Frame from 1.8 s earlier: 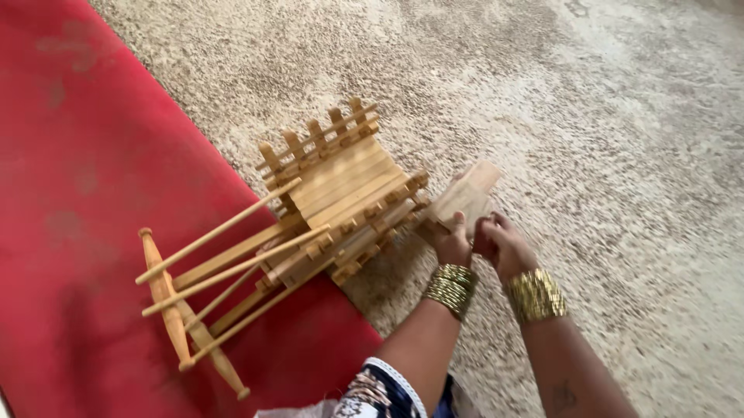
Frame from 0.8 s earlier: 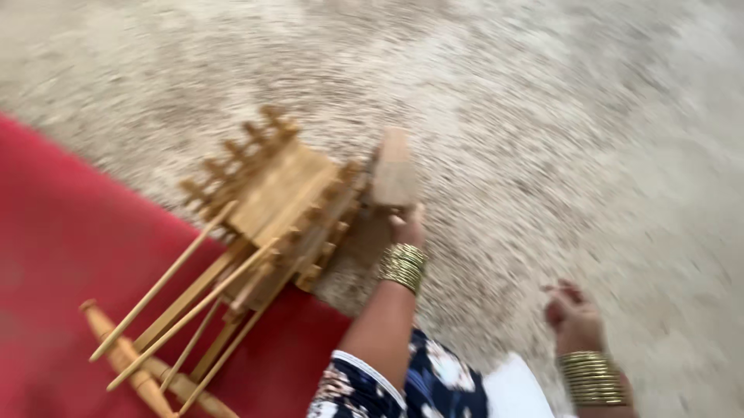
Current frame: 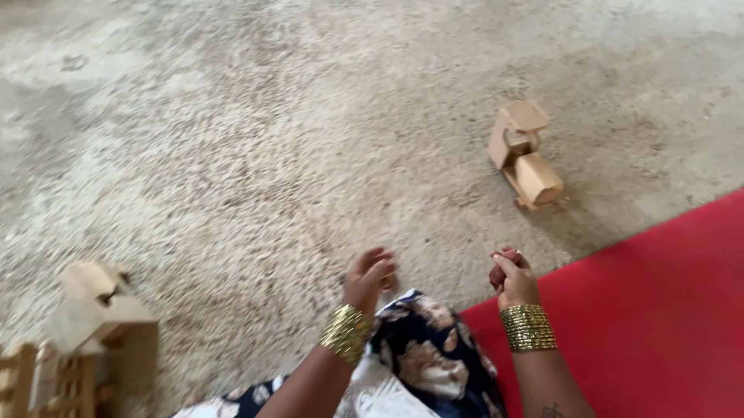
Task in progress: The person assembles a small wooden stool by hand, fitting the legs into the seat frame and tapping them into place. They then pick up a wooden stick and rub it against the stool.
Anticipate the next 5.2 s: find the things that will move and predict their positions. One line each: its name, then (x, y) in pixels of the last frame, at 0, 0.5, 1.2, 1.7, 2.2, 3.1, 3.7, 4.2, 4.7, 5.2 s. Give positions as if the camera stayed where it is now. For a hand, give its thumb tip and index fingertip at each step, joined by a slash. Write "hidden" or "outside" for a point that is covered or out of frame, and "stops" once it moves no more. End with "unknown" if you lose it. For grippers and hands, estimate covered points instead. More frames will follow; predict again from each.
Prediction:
wooden toy tractor with plain tan roof: (524, 156) (524, 156) (516, 146) (470, 209) (344, 238) (244, 259) (250, 262) (230, 265) stops
small folded piece of red sandpaper: (498, 274) (541, 187) (535, 173) (486, 241) (380, 256) (269, 245) (255, 234) (243, 239) (255, 226) (219, 246)
left hand: (382, 261)/(383, 249) (486, 239)/(487, 236) (456, 214)/(463, 215) (422, 206)/(436, 208) (295, 260)/(298, 234) (199, 269)/(215, 262) (222, 269)/(233, 262) (184, 278)/(228, 256) (182, 274)/(219, 253) (184, 270)/(224, 254)
right hand: (497, 257)/(505, 248) (527, 191)/(545, 176) (516, 179)/(536, 172) (464, 245)/(485, 220) (355, 285)/(363, 246) (270, 263)/(251, 238) (249, 239)/(239, 225) (229, 242)/(244, 228) (248, 231)/(246, 218) (209, 242)/(215, 231)

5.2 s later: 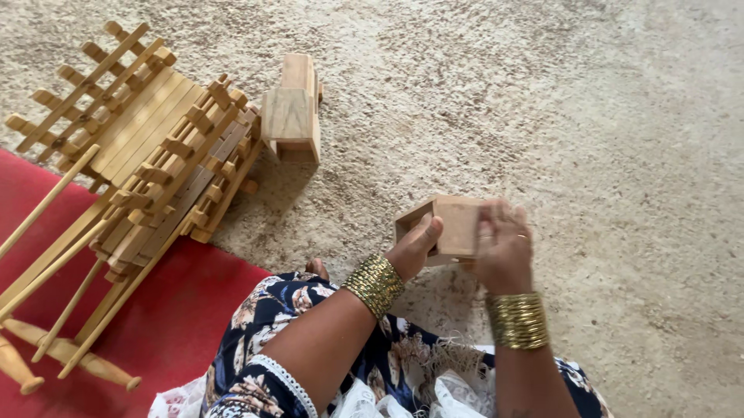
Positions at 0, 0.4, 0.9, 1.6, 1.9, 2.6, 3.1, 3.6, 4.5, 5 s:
wooden toy tractor with plain tan roof: (453, 229) (460, 224) (480, 290) (533, 291) (501, 276) (441, 244) (475, 221) (464, 226) (462, 225) (457, 221)
small folded piece of red sandpaper: (482, 221) hidden hidden hidden hidden hidden (517, 225) (492, 232) (493, 228) (474, 231)
left hand: (440, 219)/(459, 218) (423, 217)/(456, 212) (491, 339)/(482, 266) (563, 324)/(530, 288) (535, 314)/(494, 265) (453, 267)/(446, 234) (485, 249)/(480, 232) (462, 243)/(463, 218) (464, 250)/(472, 224) (465, 246)/(468, 228)
right hand: (485, 214)/(485, 198) (432, 241)/(437, 218) (467, 316)/(467, 278) (577, 342)/(562, 303) (545, 324)/(535, 290) (461, 285)/(462, 258) (513, 243)/(517, 224) (500, 246)/(496, 223) (504, 238)/(501, 216) (483, 243)/(482, 218)

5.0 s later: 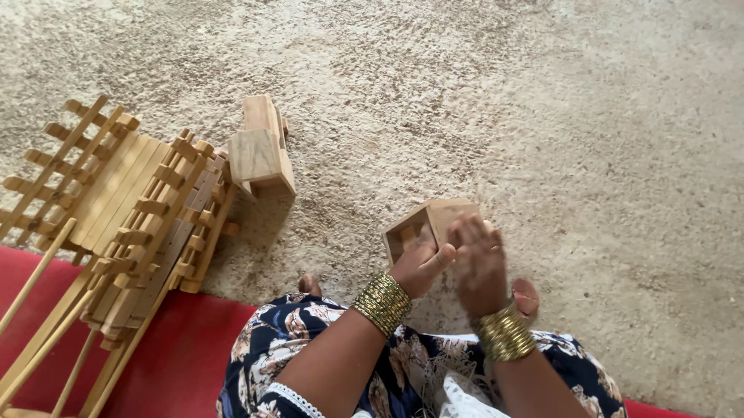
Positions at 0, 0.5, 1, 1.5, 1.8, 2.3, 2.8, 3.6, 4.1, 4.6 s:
wooden toy tractor with plain tan roof: (438, 226) (432, 222) (433, 231) (431, 220) (437, 223) (434, 214) (432, 211) stops
small folded piece of red sandpaper: (455, 233) hidden hidden hidden (466, 216) (443, 208) (426, 219) hidden hidden hidden
left hand: (448, 249)/(451, 232) (443, 243)/(443, 219) (467, 262)/(464, 237) (450, 237)/(456, 218) (441, 225)/(439, 216) (408, 211)/(439, 205) (372, 203)/(413, 197) (390, 200)/(418, 202) (400, 201)/(427, 198) (391, 201)/(418, 199)
right hand: (465, 243)/(460, 220) (445, 241)/(438, 215) (457, 223)/(446, 202) (457, 225)/(450, 204) (484, 214)/(486, 187) (451, 239)/(442, 209) (418, 254)/(414, 225) (411, 249)/(403, 223) (437, 231)/(442, 204) (430, 240)/(435, 211)

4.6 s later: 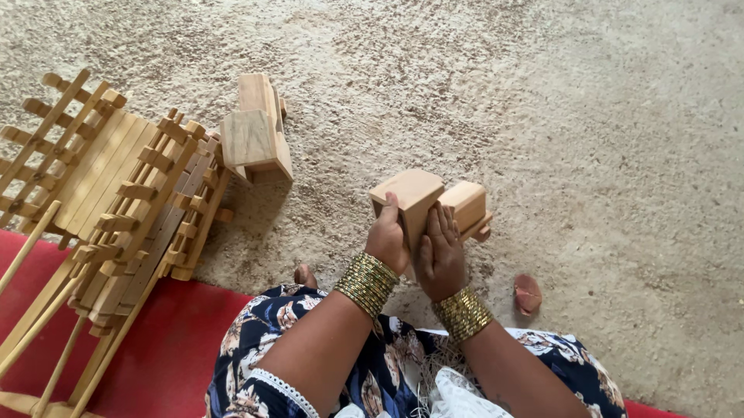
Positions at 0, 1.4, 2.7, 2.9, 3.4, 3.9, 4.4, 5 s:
wooden toy tractor with plain tan roof: (428, 206) (419, 208) (414, 213) (413, 209) (414, 206) (422, 208) (430, 203) (433, 213)
small folded piece of red sandpaper: hidden hidden hidden hidden hidden (431, 199) (432, 205) (461, 190)
left hand: (390, 194)/(418, 193) (388, 191)/(413, 191) (361, 189)/(379, 184) (363, 189)/(384, 181) (368, 188)/(396, 178) (383, 188)/(415, 186) (402, 195)/(429, 201) (417, 205)/(447, 210)
right hand: (429, 237)/(436, 207) (431, 222)/(426, 217) (421, 243)/(418, 254) (413, 251)/(401, 241) (412, 225)/(409, 219) (429, 219)/(427, 208) (430, 227)/(423, 218) (460, 208)/(454, 196)

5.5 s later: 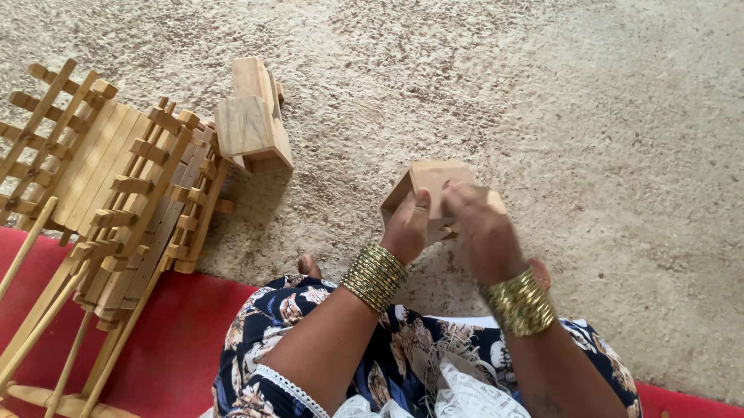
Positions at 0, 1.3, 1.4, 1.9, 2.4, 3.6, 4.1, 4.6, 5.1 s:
wooden toy tractor with plain tan roof: (435, 197) (449, 215) (446, 213) (458, 228) (455, 227) (450, 218) (445, 216) (441, 214) (434, 212)
left hand: (422, 189)/(440, 196) (433, 236)/(445, 219) (437, 226)/(444, 212) (456, 245)/(431, 249) (456, 247)/(432, 250) (441, 225)/(424, 226) (436, 217)/(428, 206) (431, 211)/(423, 210) (425, 203)/(417, 202)
right hand: (457, 201)/(447, 197) (469, 219)/(450, 209) (466, 206)/(448, 196) (470, 189)/(458, 187) (464, 192)/(456, 190) (472, 206)/(456, 187) (469, 210)/(453, 197) (464, 212)/(453, 197) (461, 212)/(445, 198)

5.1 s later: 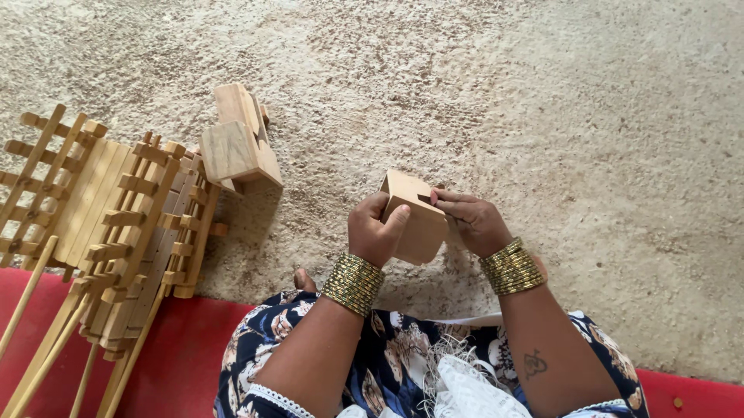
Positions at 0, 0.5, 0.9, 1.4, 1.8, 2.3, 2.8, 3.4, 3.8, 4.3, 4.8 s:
wooden toy tractor with plain tan roof: (416, 216) (415, 216) (419, 217) (432, 219) (421, 217) (429, 215) (426, 201) (424, 206) (438, 204) (427, 204) (433, 208)
small folded piece of red sandpaper: (435, 197) (429, 192) (441, 206) (450, 219) (433, 206) (464, 215) (436, 197) (446, 187) (455, 194) (465, 202) (474, 208)
left hand: (405, 208)/(400, 207) (404, 207)/(399, 204) (413, 212)/(407, 210) (419, 217)/(411, 216) (412, 200)/(407, 215) (414, 199)/(417, 202) (414, 197)/(416, 185) (403, 202)/(410, 182) (401, 203)/(400, 180) (395, 194)/(394, 177) (429, 216)/(420, 185)
right hand: (445, 214)/(428, 201) (444, 207)/(427, 199) (459, 213)/(443, 205) (470, 224)/(451, 219) (455, 223)/(433, 215) (483, 226)/(462, 216) (450, 208)/(436, 201) (461, 200)/(447, 184) (424, 225)/(409, 216) (441, 216)/(436, 209) (477, 204)/(466, 200)

